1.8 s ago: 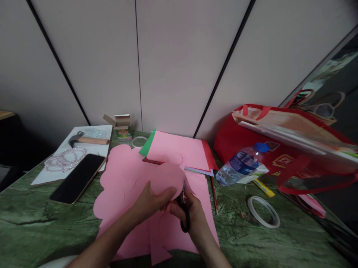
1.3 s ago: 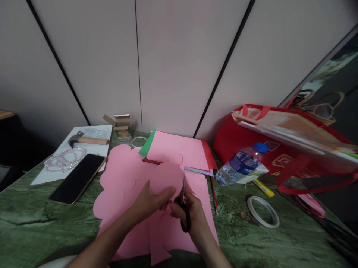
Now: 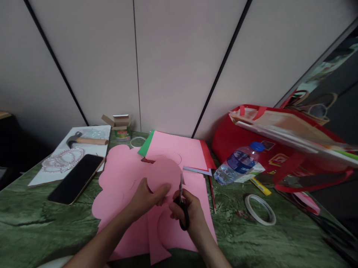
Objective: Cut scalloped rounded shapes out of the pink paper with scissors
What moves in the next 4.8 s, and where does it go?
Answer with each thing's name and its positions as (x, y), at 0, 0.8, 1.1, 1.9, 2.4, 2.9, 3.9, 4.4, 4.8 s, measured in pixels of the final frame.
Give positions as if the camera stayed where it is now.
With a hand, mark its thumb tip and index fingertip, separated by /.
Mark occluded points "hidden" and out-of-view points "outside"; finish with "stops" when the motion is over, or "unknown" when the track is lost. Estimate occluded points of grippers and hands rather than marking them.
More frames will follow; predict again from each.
black-handled scissors: (182, 202) (177, 206) (179, 202) (180, 204) (181, 204) (181, 203) (181, 203) (194, 194) (195, 196)
pink paper circle: (164, 177) (160, 176) (163, 178) (164, 180) (164, 180) (163, 179) (163, 175) (162, 172) (171, 180)
left hand: (168, 186)/(163, 201) (167, 178)/(161, 197) (172, 187)/(166, 196) (171, 188)/(169, 196) (171, 188)/(164, 201) (171, 187)/(163, 201) (169, 182)/(160, 202) (167, 180)/(158, 201) (174, 186)/(168, 208)
right hand: (167, 204)/(174, 201) (162, 207)/(170, 204) (164, 207)/(170, 199) (166, 205)/(171, 200) (165, 204)/(173, 200) (165, 205)/(173, 201) (166, 204)/(173, 203) (183, 189)/(186, 195) (179, 193)/(184, 188)

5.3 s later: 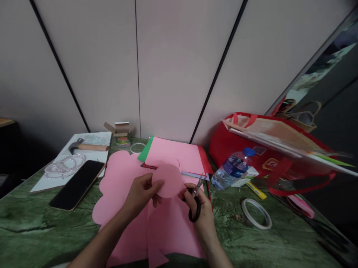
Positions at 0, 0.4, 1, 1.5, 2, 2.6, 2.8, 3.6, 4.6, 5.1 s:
black-handled scissors: (195, 196) (182, 204) (183, 203) (183, 203) (183, 203) (182, 204) (183, 204) (192, 199) (197, 199) (197, 199)
left hand: (165, 182)/(159, 190) (165, 181)/(162, 185) (170, 188)/(167, 191) (169, 188)/(164, 191) (169, 187)/(164, 191) (168, 186)/(165, 190) (168, 186)/(164, 190) (164, 181)/(163, 187) (170, 185)/(167, 192) (166, 182)/(166, 189)
right hand: (184, 192)/(184, 189) (172, 206)/(172, 204) (172, 206)/(173, 207) (171, 205)/(173, 205) (171, 205)/(175, 208) (170, 206)/(175, 209) (170, 205)/(174, 208) (180, 194)/(182, 204) (182, 195)/(187, 195) (185, 193)/(188, 194)

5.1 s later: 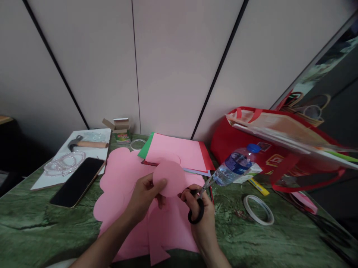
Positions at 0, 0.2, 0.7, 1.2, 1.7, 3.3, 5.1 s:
black-handled scissors: (199, 197) (198, 197) (189, 199) (183, 204) (182, 204) (196, 192) (174, 204)
pink paper offcut strip: (156, 240) (156, 240) (156, 240) (156, 240) (156, 240) (156, 240) (173, 179)
left hand: (167, 180)/(167, 187) (169, 182)/(169, 189) (172, 185)/(173, 200) (172, 190)/(166, 209) (173, 192)/(162, 209) (159, 177)/(153, 170) (174, 185)/(175, 184)
right hand: (186, 191)/(189, 192) (185, 193)/(189, 190) (175, 200)/(178, 197) (168, 210)/(172, 206) (168, 211)/(174, 208) (189, 185)/(190, 182) (172, 196)/(170, 193)

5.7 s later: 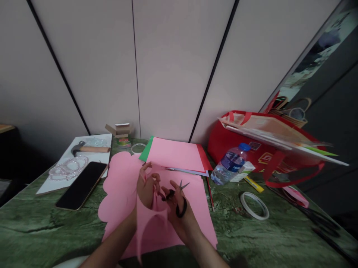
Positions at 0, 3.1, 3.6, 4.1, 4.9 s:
black-handled scissors: (179, 196) (206, 189) (208, 185) (218, 187) (240, 190)
pink paper offcut strip: (148, 217) (277, 230) stops
pink paper sheet: (193, 199) (193, 199) (179, 199) (182, 190) (188, 166)
left hand: (155, 174)/(155, 166) (179, 254)/(186, 215) (178, 254)/(184, 216) (173, 235)/(183, 208) (176, 187)/(180, 179)
right hand: (179, 188)/(172, 182) (206, 191)/(202, 184) (205, 186)/(205, 182) unknown

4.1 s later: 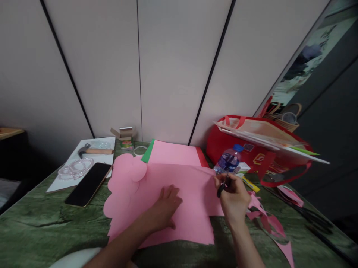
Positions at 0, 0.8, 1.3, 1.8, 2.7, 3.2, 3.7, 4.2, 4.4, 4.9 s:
black-handled scissors: (215, 185) (234, 186) (206, 186) (193, 177) (188, 183) (172, 194) (176, 192) (176, 190) (178, 190) (180, 189)
pink paper sheet: (181, 184) (185, 161) (174, 160) (160, 163) (135, 167) (144, 164) (152, 169) (153, 170) stops
left hand: (173, 230)/(183, 206) (176, 183)/(180, 177) (169, 178)/(170, 175) unknown

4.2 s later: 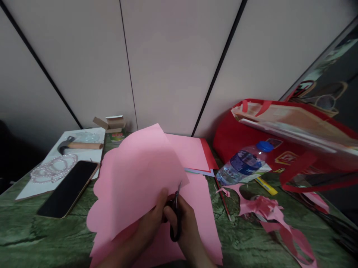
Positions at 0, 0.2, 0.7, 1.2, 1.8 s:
black-handled scissors: (176, 206) (179, 205) (181, 205) (182, 205) (184, 205)
right hand: (165, 206)/(165, 205) (165, 208)/(172, 202) (168, 204)/(173, 195) (170, 202)/(174, 201) (172, 203)/(177, 194)

